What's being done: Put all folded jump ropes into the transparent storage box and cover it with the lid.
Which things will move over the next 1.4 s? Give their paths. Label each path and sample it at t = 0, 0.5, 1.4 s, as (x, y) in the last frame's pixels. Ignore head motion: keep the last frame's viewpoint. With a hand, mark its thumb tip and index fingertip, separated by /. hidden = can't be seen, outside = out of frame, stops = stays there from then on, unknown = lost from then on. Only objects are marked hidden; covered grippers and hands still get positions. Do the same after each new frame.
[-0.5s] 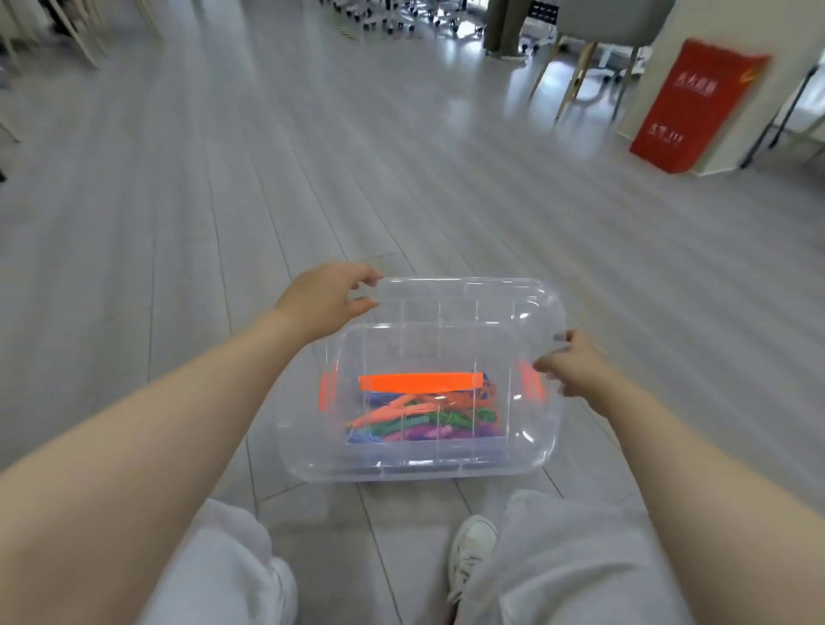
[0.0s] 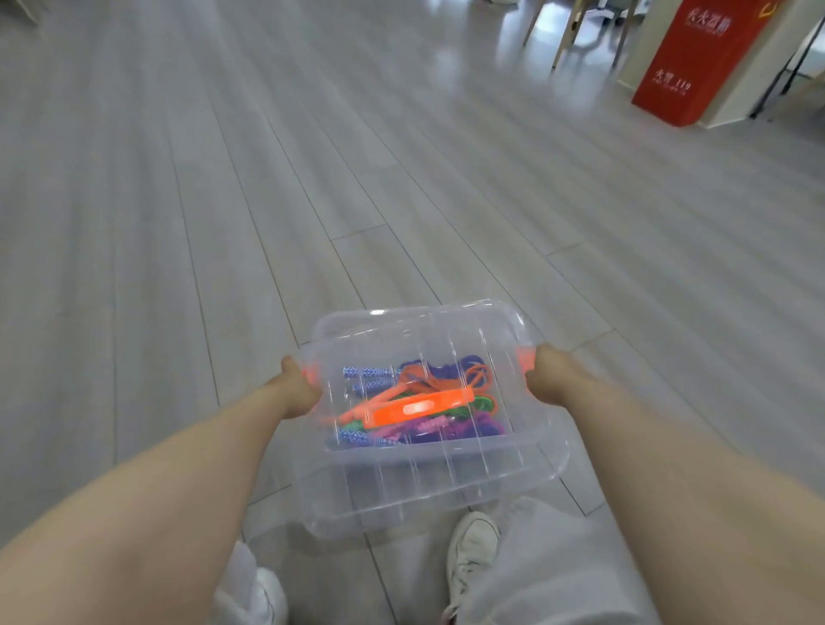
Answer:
transparent box lid with orange handle: (423, 415) (426, 386) (426, 380)
left hand: (321, 376)/(285, 360) (317, 384)/(303, 373) (322, 393)/(290, 379)

